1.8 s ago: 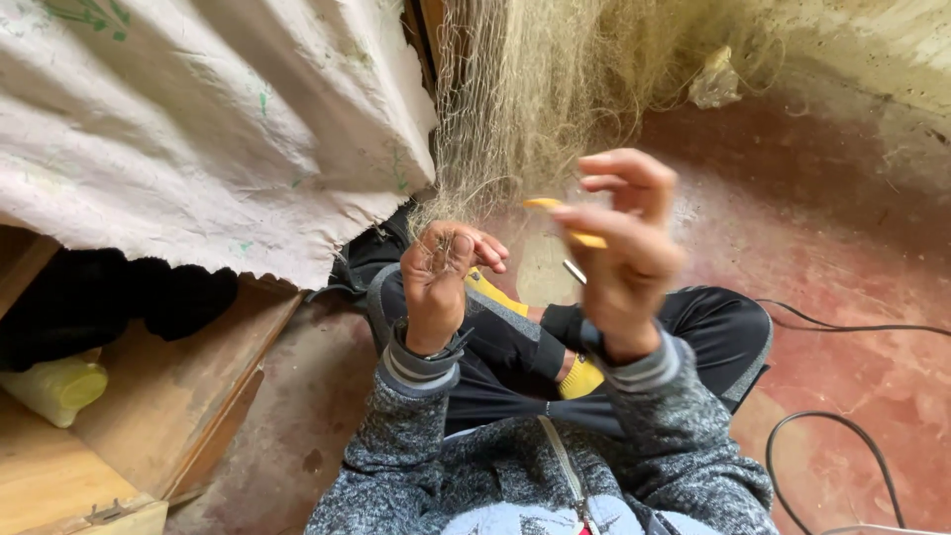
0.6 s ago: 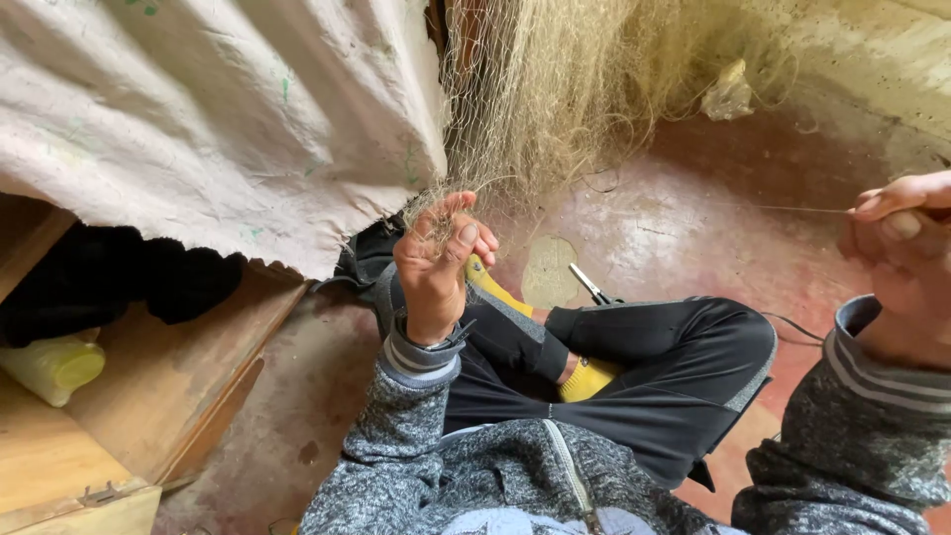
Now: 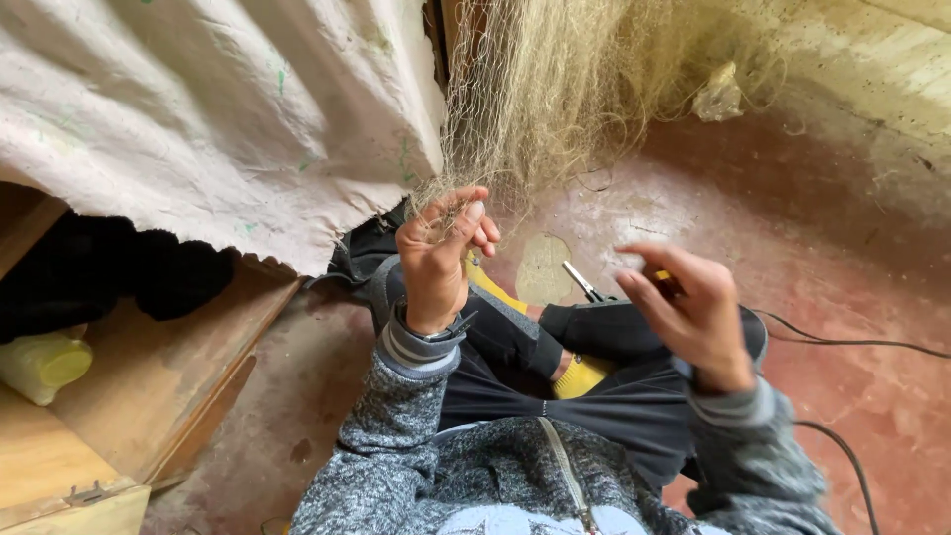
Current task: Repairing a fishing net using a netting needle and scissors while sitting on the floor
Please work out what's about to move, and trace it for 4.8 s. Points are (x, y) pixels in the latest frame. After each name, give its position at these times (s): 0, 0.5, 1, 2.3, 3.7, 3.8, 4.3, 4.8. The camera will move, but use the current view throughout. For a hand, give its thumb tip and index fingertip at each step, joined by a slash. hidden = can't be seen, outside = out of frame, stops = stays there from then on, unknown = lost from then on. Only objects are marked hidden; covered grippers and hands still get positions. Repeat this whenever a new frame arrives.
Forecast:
yellow netting needle: (664, 278) (534, 213) (530, 229) (556, 195) (551, 202) (520, 196) (494, 176) (509, 185)
left hand: (476, 207)/(479, 189) (461, 207)/(468, 199) (461, 211)/(469, 205) (443, 209)/(457, 206) (409, 227)/(424, 223) (404, 231)/(419, 224) (408, 238)/(423, 231) (428, 233)/(445, 232)
right hand: (620, 283)/(612, 259) (498, 197)/(493, 189) (509, 206)/(493, 206) (525, 173)/(519, 180) (545, 189)/(527, 189) (516, 184)/(503, 179) (504, 175)/(496, 170) (488, 185)/(477, 174)

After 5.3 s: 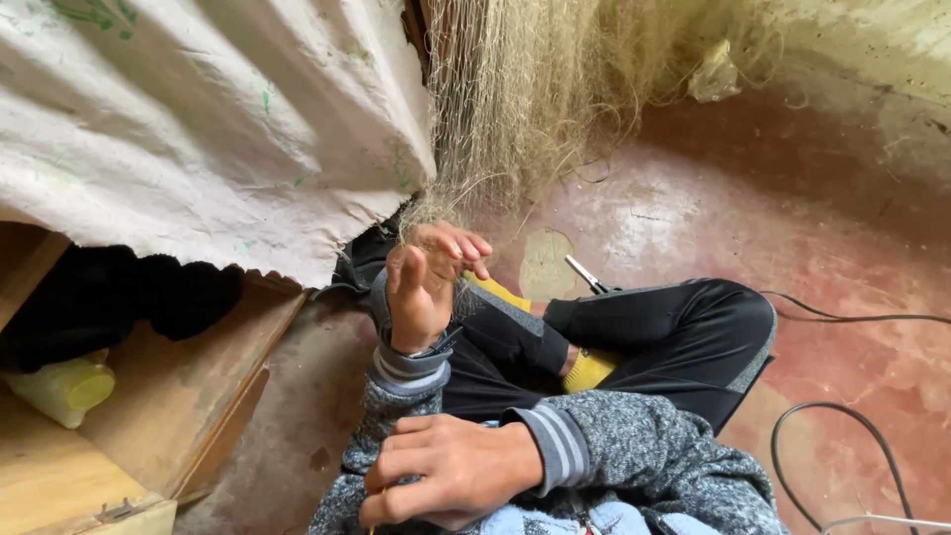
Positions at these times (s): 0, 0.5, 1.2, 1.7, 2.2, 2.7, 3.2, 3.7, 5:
yellow netting needle: (371, 523) (402, 501) (507, 184) (531, 190) (534, 188) (530, 185) (532, 193) (524, 196) (573, 388)
left hand: (416, 253)/(459, 258) (465, 247)/(475, 259) (461, 248)/(470, 261) (454, 250)/(463, 263) (458, 252)/(468, 267) (459, 251)/(470, 266) (457, 250)/(465, 265) (459, 253)/(467, 266) (447, 247)/(458, 263)
right hand: (404, 515)/(364, 517) (428, 482)/(395, 493) (519, 183)/(507, 177) (519, 190)/(513, 182) (531, 185)/(521, 177) (529, 182)/(519, 175) (519, 190)/(511, 187) (507, 193)/(502, 184) (552, 390)/(534, 394)

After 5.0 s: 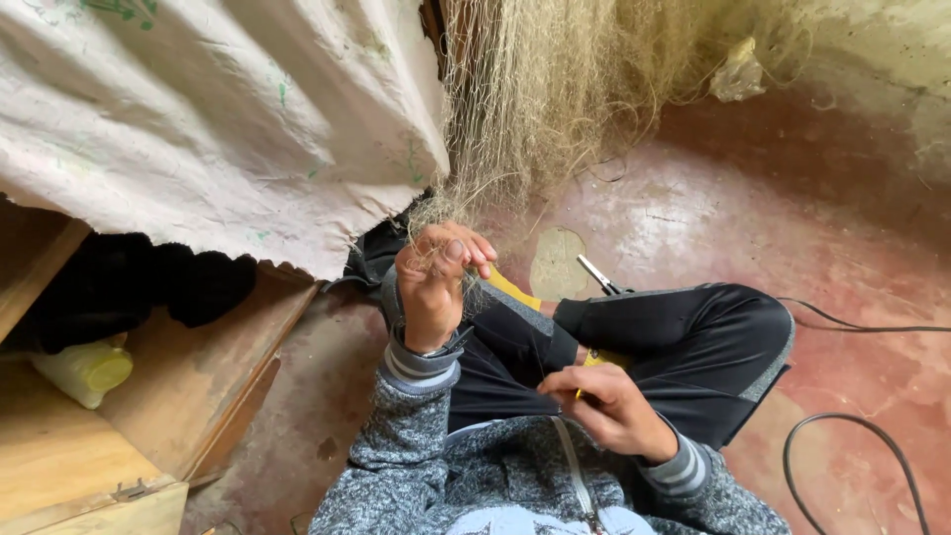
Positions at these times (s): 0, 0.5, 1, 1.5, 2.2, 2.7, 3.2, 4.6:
yellow netting needle: (581, 392) (839, 339) (587, 179) (594, 164) (558, 172) (507, 150) (532, 167) (556, 185)
pale mesh fishing net: (545, 89) (539, 86) (518, 86) (511, 87) (531, 76) (528, 65) (526, 79) (543, 69)
left hand: (459, 246)/(469, 262) (463, 239)/(468, 258) (457, 247)/(453, 264) (457, 244)/(455, 260) (481, 199)/(483, 190) (469, 196)/(478, 203) (450, 194)/(458, 187) (420, 184)/(434, 189)
right hand: (560, 393)/(541, 396) (794, 332)/(764, 333) (545, 194)/(547, 177) (552, 162)/(549, 165) (525, 153)/(519, 162) (505, 122)/(501, 125) (494, 182)/(488, 173) (518, 197)/(522, 205)

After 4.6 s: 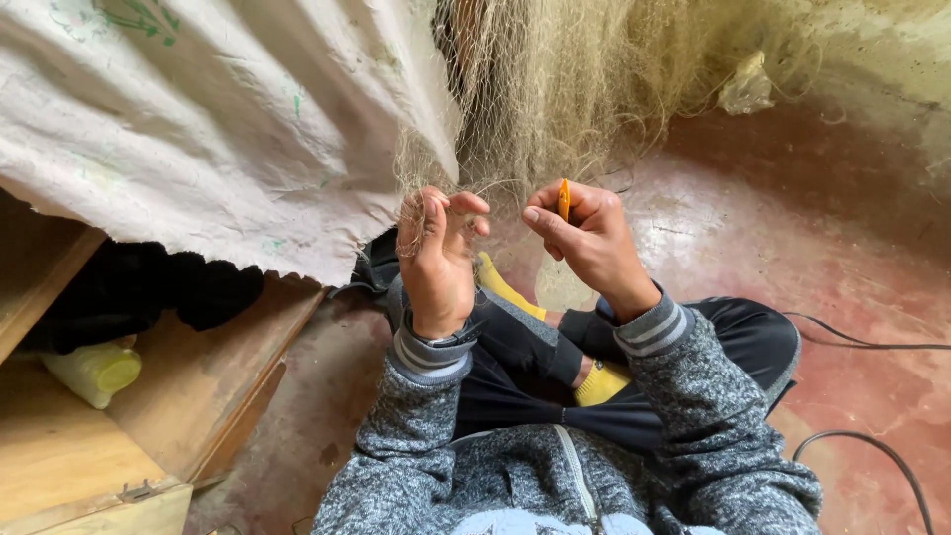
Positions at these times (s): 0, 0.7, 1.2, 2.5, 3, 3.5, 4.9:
yellow netting needle: (563, 202) (485, 288) (476, 288) (499, 287) (513, 278) (522, 103) (496, 149)
pale mesh fishing net: (553, 89) (543, 96) (533, 95) (550, 86) (506, 88) (497, 57) (544, 55)
left hand: (429, 200)/(443, 205) (457, 229)/(468, 241) (453, 232)/(462, 233) (474, 235)/(461, 213) (418, 207)/(428, 204) (399, 166)/(406, 168) (421, 170)/(431, 183)
right hand: (525, 213)/(529, 221) (486, 282)/(491, 273) (475, 287)/(477, 282) (499, 281)/(499, 277) (491, 251)/(459, 206) (515, 99)/(498, 80) (505, 154)/(502, 147)

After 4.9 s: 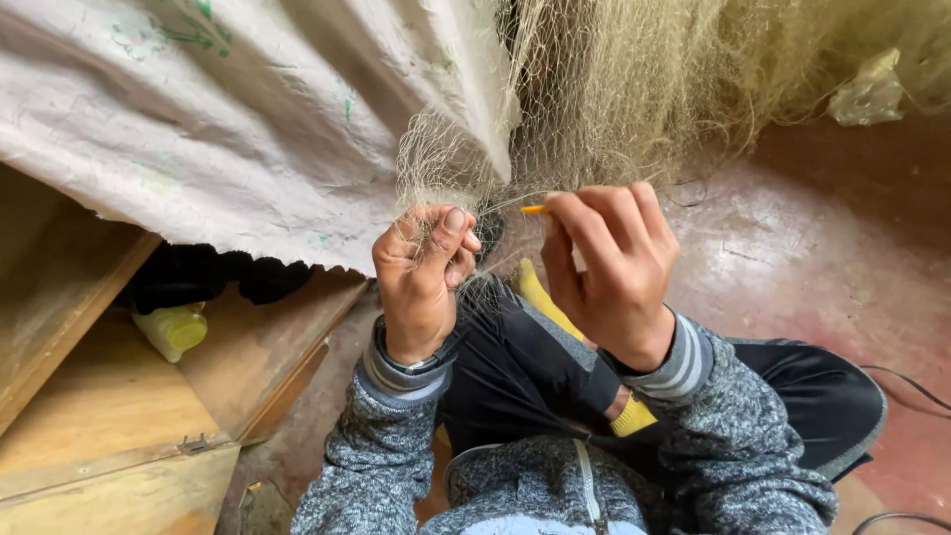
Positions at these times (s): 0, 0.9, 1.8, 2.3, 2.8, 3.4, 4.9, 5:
yellow netting needle: (538, 210) (502, 227) (514, 263) (796, 267) (545, 220) (563, 227) (818, 333) (739, 307)
pale mesh fishing net: (609, 97) (628, 98) (636, 88) (651, 97) (647, 90) (643, 89) (643, 102) (641, 103)
left hand: (457, 215)/(468, 226) (465, 217)/(477, 221) (496, 218)/(509, 225) (499, 219)/(509, 221) (503, 223)/(514, 221) (498, 225)/(510, 225) (471, 245)/(505, 210) (467, 240)/(499, 209)
right hand: (547, 216)/(545, 207) (519, 224)/(507, 219) (537, 253)/(524, 242) (779, 267)/(777, 257) (562, 217)/(550, 219) (556, 224)/(544, 221) (789, 333)/(798, 316) (712, 299)/(711, 274)

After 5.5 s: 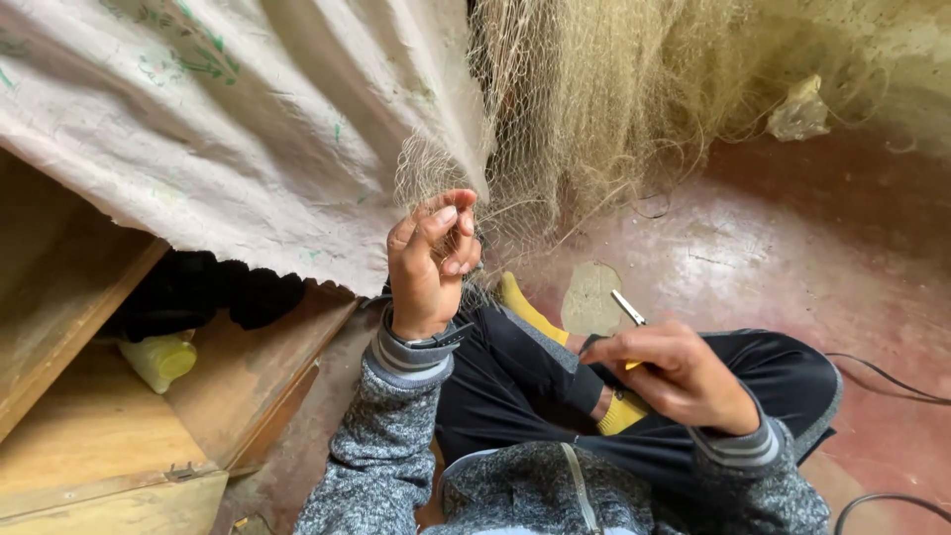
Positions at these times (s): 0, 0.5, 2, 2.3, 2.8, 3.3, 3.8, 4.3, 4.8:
yellow netting needle: (635, 364) (637, 421) (589, 252) (597, 256) (627, 233) (621, 225) (618, 227) (619, 220) (630, 217)
pale mesh fishing net: (582, 107) (600, 116) (597, 111) (588, 107) (575, 97) (569, 98) (577, 105) (579, 109) (574, 114)
left hand: (452, 216)/(474, 200) (479, 203)/(486, 196) (465, 228)/(484, 223) (451, 230)/(468, 220) (460, 231)/(471, 218) (462, 233)/(472, 223) (460, 231)/(465, 222) (527, 214)/(528, 195) (510, 202)/(518, 205)
right hand: (613, 361)/(587, 362) (616, 410)/(584, 421) (554, 257)/(543, 219) (566, 243)/(563, 235) (597, 227)/(597, 219) (591, 222)/(593, 215) (589, 221)/(597, 216) (589, 218)/(600, 211) (602, 214)/(612, 207)

